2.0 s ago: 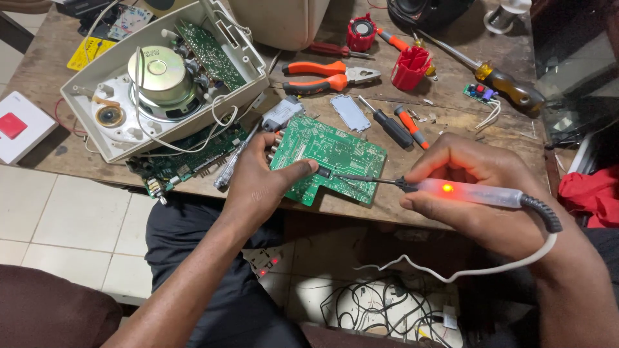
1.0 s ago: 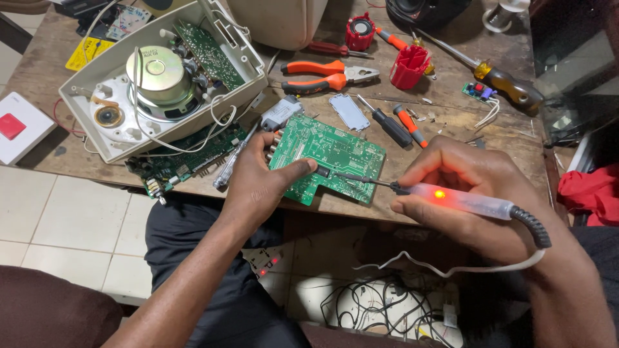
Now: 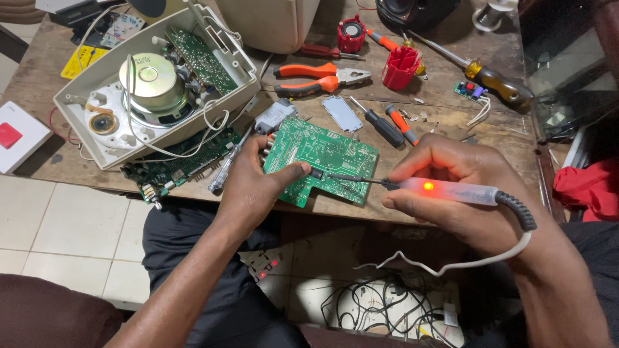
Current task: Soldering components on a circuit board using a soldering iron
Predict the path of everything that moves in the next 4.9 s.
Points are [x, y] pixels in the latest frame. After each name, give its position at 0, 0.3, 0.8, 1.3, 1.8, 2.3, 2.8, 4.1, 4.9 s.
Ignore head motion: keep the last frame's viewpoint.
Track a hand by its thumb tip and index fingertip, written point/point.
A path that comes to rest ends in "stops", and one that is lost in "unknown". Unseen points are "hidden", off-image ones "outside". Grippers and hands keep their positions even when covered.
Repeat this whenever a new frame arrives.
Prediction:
soldering iron with translucent handle and red light: [428, 187] [431, 187] [427, 180] [438, 186] [436, 187] [438, 184] [431, 189] [458, 176] [437, 193]
right hand: [389, 201]/[395, 184] [395, 205]/[399, 187] [384, 194]/[394, 180] [393, 201]/[403, 184] [392, 201]/[400, 188] [397, 196]/[404, 183] [390, 202]/[398, 191] [419, 186]/[421, 173] [392, 199]/[406, 200]

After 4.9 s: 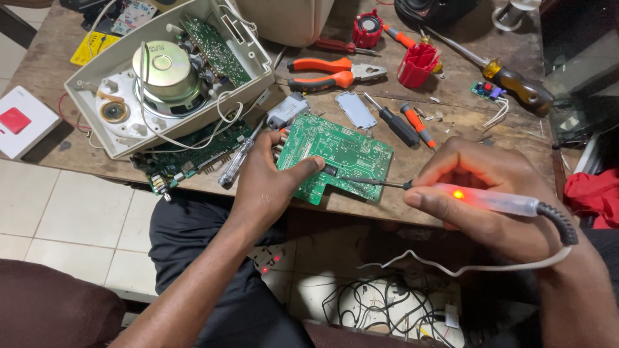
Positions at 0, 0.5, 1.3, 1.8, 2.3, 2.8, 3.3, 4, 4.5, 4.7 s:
soldering iron with translucent handle and red light: [458, 194] [451, 196] [449, 200] [443, 209] [449, 181] [455, 176] [459, 176] [460, 179] [465, 172] [466, 172]
right hand: [410, 198]/[424, 201] [402, 202]/[417, 202] [405, 207]/[420, 209] [402, 214]/[411, 224] [393, 178]/[417, 183] [401, 167]/[417, 175] [407, 168]/[421, 176] [409, 185]/[428, 180] [417, 179]/[428, 177] [420, 188]/[433, 177]

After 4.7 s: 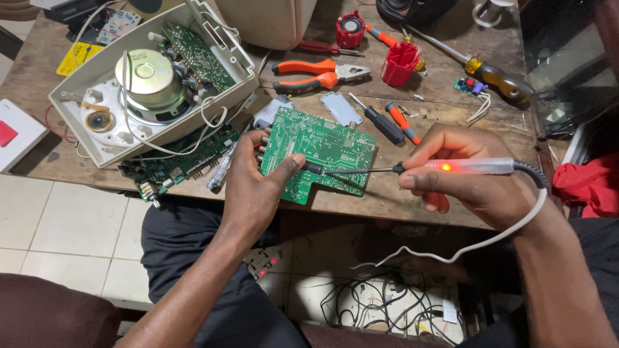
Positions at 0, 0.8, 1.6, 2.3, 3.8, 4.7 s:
soldering iron with translucent handle and red light: [446, 167] [448, 160] [432, 190] [425, 197] [412, 202] [426, 185]
left hand: [298, 156]/[274, 137] [299, 157]/[275, 140] [299, 155]/[272, 141] [298, 155]/[273, 143] [286, 149]/[274, 135] [286, 149]/[270, 136]
right hand: [403, 185]/[415, 174] [404, 160]/[416, 161] [388, 194]/[391, 175] [379, 198]/[387, 188] [364, 201]/[379, 190] [379, 190]/[390, 177]

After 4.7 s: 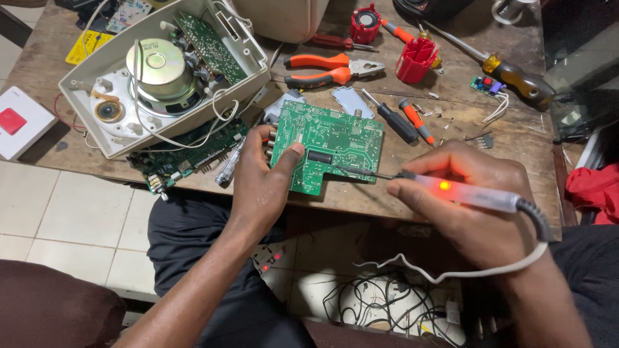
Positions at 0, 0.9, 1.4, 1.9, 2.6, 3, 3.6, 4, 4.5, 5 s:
soldering iron with translucent handle and red light: [444, 187] [441, 187] [445, 177] [445, 183] [449, 169] [450, 176] [431, 198] [448, 157] [448, 165] [438, 178]
right hand: [394, 190]/[406, 178] [396, 195]/[404, 174] [398, 188]/[408, 165] [401, 194]/[405, 173] [406, 189]/[405, 184] [410, 188]/[406, 183] [412, 197]/[388, 185] [398, 164]/[407, 147] [397, 177]/[403, 150] [395, 187]/[399, 170]

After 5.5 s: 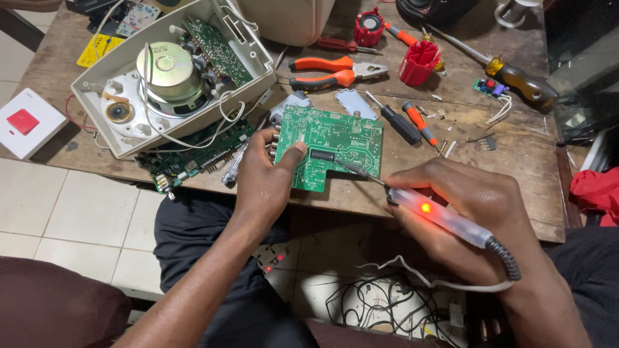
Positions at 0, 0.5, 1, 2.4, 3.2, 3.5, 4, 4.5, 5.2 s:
soldering iron with translucent handle and red light: [426, 208] [430, 204] [419, 218] [418, 217] [420, 218] [417, 217] [417, 223] [435, 213] [450, 205]
left hand: [299, 145]/[286, 134] [301, 145]/[286, 136] [299, 146]/[286, 136] [316, 152]/[284, 138] [315, 152]/[284, 138] [315, 152]/[283, 137] [315, 152]/[285, 140] [318, 152]/[288, 139] [318, 155]/[290, 138]
right hand: [396, 208]/[387, 188] [396, 208]/[394, 183] [388, 212]/[383, 199] [386, 219]/[384, 199] [387, 217]/[400, 213] [385, 208]/[399, 212] [385, 217]/[401, 218] [397, 207]/[414, 208] [411, 196]/[427, 195]

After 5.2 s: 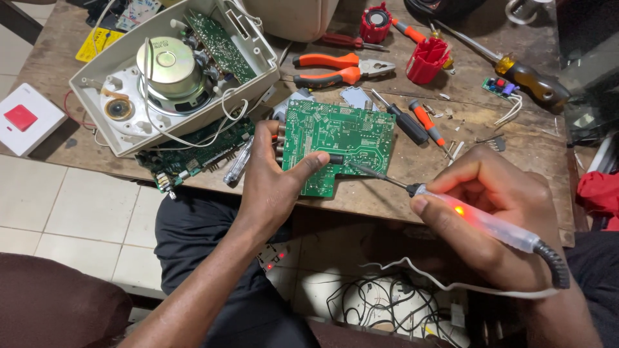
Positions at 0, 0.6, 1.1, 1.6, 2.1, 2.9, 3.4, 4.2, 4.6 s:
soldering iron with translucent handle and red light: [458, 209] [458, 203] [459, 199] [461, 194] [465, 190] [464, 193] [460, 200] [455, 202] [450, 203]
right hand: [418, 199]/[435, 198] [414, 194]/[430, 195] [418, 187]/[435, 191] [421, 182]/[437, 185] [429, 177]/[441, 181] [426, 179]/[441, 185] [418, 181]/[437, 196] [419, 179]/[434, 199] [416, 175]/[428, 201]

